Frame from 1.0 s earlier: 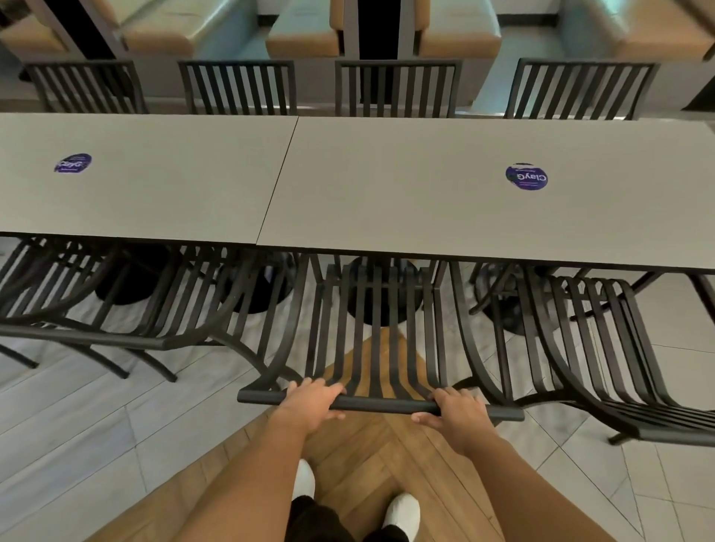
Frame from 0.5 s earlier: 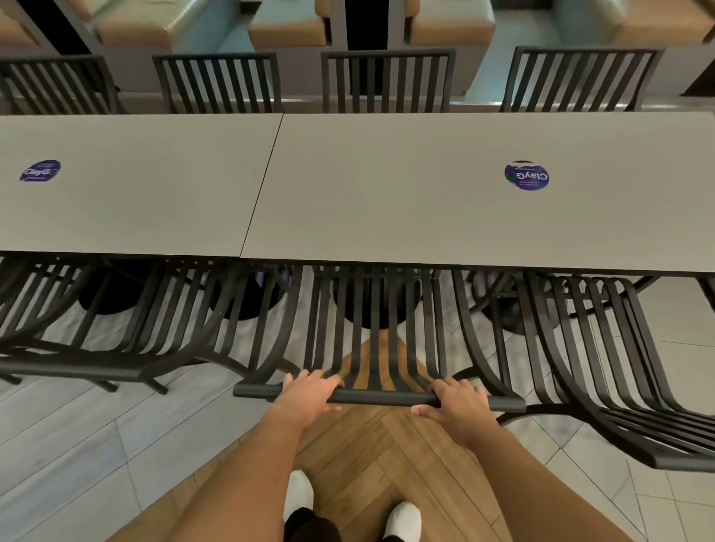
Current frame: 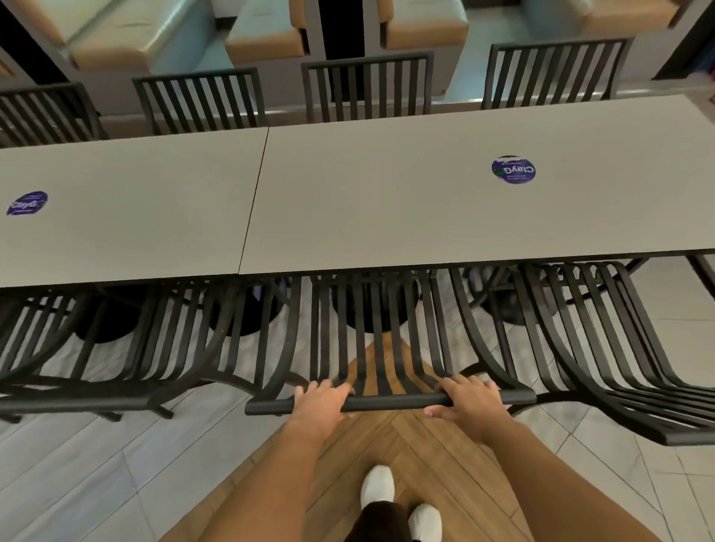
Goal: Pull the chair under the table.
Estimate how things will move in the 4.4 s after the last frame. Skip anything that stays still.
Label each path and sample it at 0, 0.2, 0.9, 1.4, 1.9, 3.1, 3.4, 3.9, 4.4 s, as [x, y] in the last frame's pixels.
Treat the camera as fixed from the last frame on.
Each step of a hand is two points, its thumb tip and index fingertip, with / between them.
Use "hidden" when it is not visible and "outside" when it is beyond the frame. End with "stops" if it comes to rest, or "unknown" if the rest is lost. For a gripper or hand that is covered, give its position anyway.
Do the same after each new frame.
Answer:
black slatted metal armchair: [382, 349] [379, 349] [364, 340] stops
black slatted metal armchair: [598, 349] [598, 349] [598, 349] [598, 349] [627, 348] [659, 340] [682, 338] outside outside
left hand: [352, 411]/[353, 391] [354, 412]/[353, 390] [589, 412]/[572, 401] outside outside outside outside outside outside
right hand: [423, 406]/[434, 394] [427, 402]/[439, 382] outside outside outside outside outside outside outside

